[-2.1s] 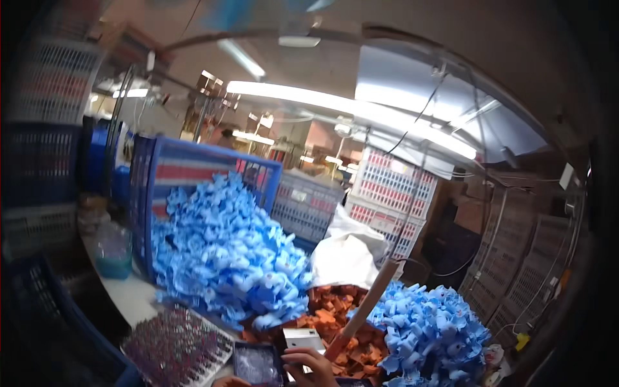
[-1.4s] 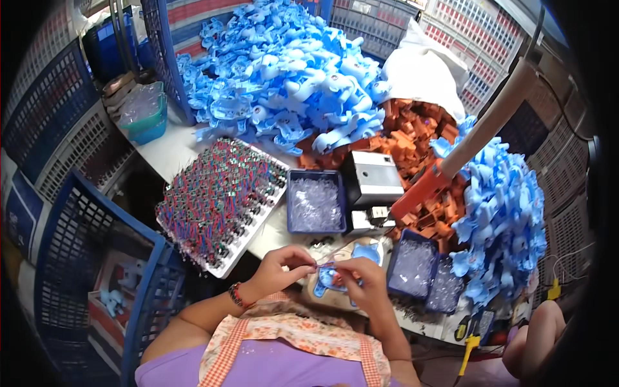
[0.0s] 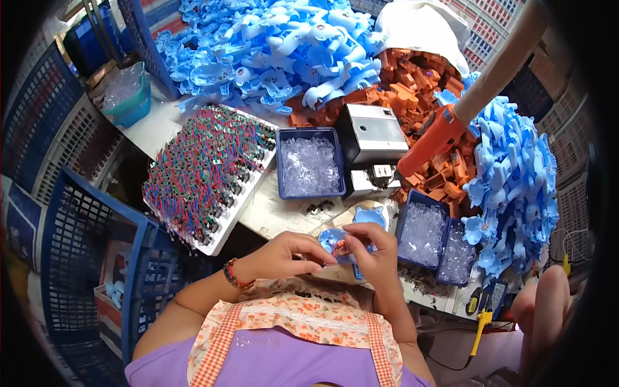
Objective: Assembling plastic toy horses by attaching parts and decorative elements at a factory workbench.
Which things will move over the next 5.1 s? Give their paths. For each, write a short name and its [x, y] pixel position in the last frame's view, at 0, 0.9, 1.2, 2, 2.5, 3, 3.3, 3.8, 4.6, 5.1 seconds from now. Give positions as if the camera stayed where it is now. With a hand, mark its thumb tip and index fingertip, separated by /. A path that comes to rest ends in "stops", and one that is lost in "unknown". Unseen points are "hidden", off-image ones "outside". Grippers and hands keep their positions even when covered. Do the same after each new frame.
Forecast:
orange plastic gearbox: [341, 247] [345, 248] [343, 246] [357, 242] stops
small circuit board with wires and speaker: [332, 255] [330, 264] [325, 245] [322, 247] [317, 248] [314, 243] [312, 247] [320, 247] [317, 234] [326, 246]
left hand: [318, 272]/[333, 261] [314, 261]/[325, 258] [312, 250]/[318, 246] [317, 255]/[319, 247] [314, 259]/[312, 253] [309, 255]/[307, 249] [304, 259]/[304, 255] [311, 250]/[315, 246] [310, 235]/[310, 231] [320, 255]/[321, 254]
right hand: [346, 238]/[345, 229] [351, 234]/[350, 227] [351, 229]/[348, 222] [329, 249]/[327, 244] [320, 255]/[319, 249] [319, 248]/[318, 241] [316, 254]/[316, 246] [326, 254]/[328, 248] [394, 265]/[396, 250] [479, 328]/[477, 323]

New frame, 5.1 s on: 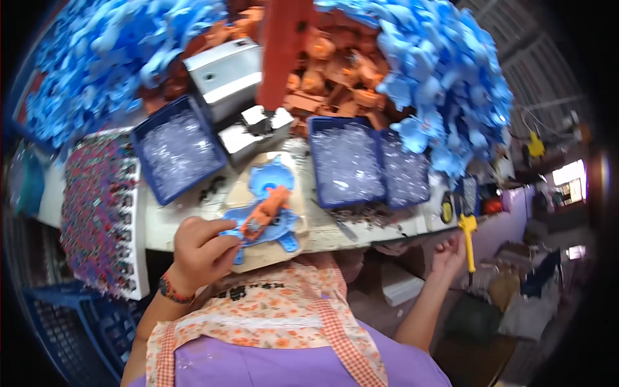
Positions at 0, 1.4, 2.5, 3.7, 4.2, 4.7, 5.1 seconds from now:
yellow soldering iron: [468, 232] [334, 285] [321, 284] stops
small circuit board with wires and speaker: [235, 232] [250, 230] hidden hidden hidden hidden hidden
left hand: [235, 245]/[233, 245] [245, 236]/[242, 237] unknown
right hand: [465, 235]/[461, 231] [303, 299]/[327, 288] [286, 294]/[307, 295] [286, 294]/[311, 292] [284, 292]/[309, 293] [289, 293]/[304, 298] [292, 292]/[302, 301]

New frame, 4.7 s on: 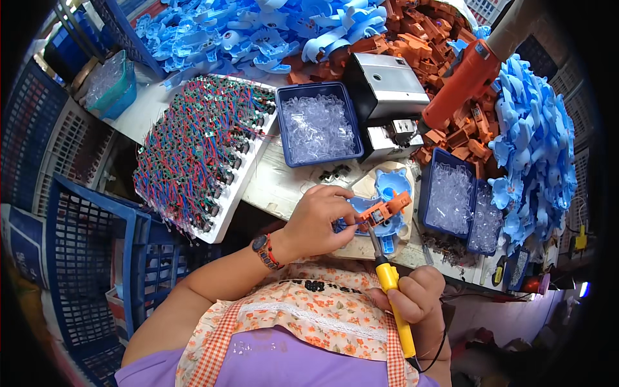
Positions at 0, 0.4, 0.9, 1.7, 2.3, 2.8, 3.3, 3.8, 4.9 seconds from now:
yellow soldering iron: [393, 295] [390, 293] [420, 292] [432, 286] [410, 288] [395, 291] [394, 292] [394, 291] [429, 289]
right hand: [370, 289]/[393, 293] [369, 290]/[387, 296] [403, 298]/[431, 289] [431, 292]/[446, 270] [392, 296]/[420, 281] [370, 294]/[400, 286] [369, 291]/[395, 287] [371, 290]/[396, 283] [418, 294]/[446, 280]

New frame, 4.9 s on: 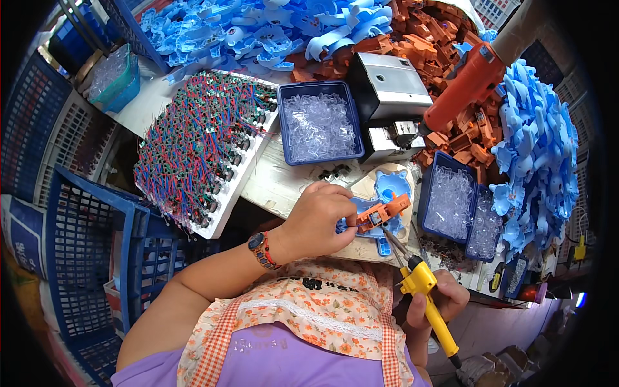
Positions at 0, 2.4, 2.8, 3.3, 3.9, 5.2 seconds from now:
yellow soldering iron: [425, 293] [417, 274] [420, 272] [447, 277] [453, 279] [448, 277]
small circuit board with wires and speaker: hidden hidden hidden [321, 203] [323, 198] [325, 187]
left hand: [351, 227]/[347, 224] [357, 221]/[356, 217] [357, 221]/[356, 217] [310, 197]/[315, 188] [313, 196]/[311, 189] [320, 181]/[317, 179]
right hand: [413, 298]/[442, 285] [398, 269]/[427, 261] [403, 271]/[431, 262] [449, 276]/[463, 262] [460, 274]/[470, 262] [450, 271]/[463, 259]

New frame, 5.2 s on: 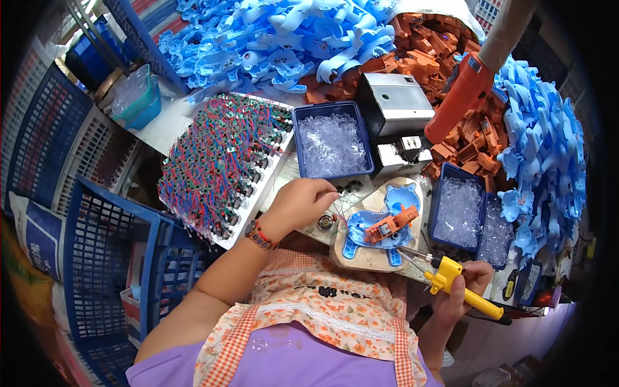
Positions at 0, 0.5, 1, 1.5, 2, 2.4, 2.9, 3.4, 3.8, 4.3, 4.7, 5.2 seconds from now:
yellow soldering iron: [457, 284] [455, 286] [436, 293] [423, 295] [421, 293] [422, 292] [421, 292] [424, 292] [431, 294] [442, 294] [448, 293] [451, 291]
small circuit board with wires and speaker: [339, 202] [352, 208] [355, 222] hidden hidden hidden hidden hidden [356, 209] [356, 209] [349, 215] [352, 202]
left hand: [334, 196]/[331, 194] [347, 211]/[348, 207] [346, 225]/[349, 217] [369, 237]/[370, 233] [371, 237]/[373, 233] unknown
right hand: [458, 278]/[472, 266] [457, 280]/[468, 270] [429, 297]/[448, 282] [408, 295]/[435, 288] [407, 295]/[430, 287] [408, 295]/[432, 286] [407, 292]/[431, 285] [409, 291]/[436, 285] [417, 293]/[443, 286] [431, 293]/[455, 285] [441, 292]/[461, 285] [443, 293]/[464, 285]

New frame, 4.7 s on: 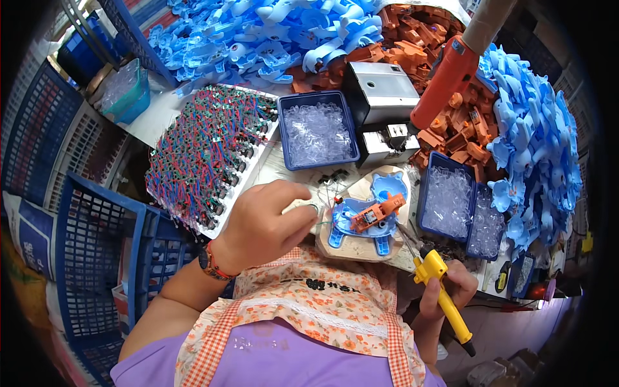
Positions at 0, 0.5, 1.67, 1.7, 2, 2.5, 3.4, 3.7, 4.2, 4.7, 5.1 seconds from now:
yellow soldering iron: [438, 283] [442, 281] [447, 285] [447, 284] [450, 289] [453, 285] [426, 289] [422, 289] [434, 288] stops
small circuit board with wires and speaker: [334, 202] [337, 189] [333, 194] [332, 194] [331, 191] [331, 191] [340, 195] hidden hidden hidden hidden
left hand: [308, 220]/[305, 213] [374, 237]/[376, 236] [355, 260]/[368, 254] [358, 267]/[370, 260] [371, 262]/[372, 259] [372, 241]/[381, 235] [340, 192]/[342, 188] [364, 236]/[368, 228] [367, 230]/[367, 226] [371, 228]/[368, 225] [367, 233]/[367, 229]
right hand: [430, 282]/[451, 274] [433, 283]/[454, 275] [438, 282]/[460, 278] [438, 282]/[460, 277] [443, 289]/[463, 282] [446, 281]/[466, 279] [414, 290]/[439, 280] [410, 291]/[433, 282] [427, 287]/[448, 280] stops

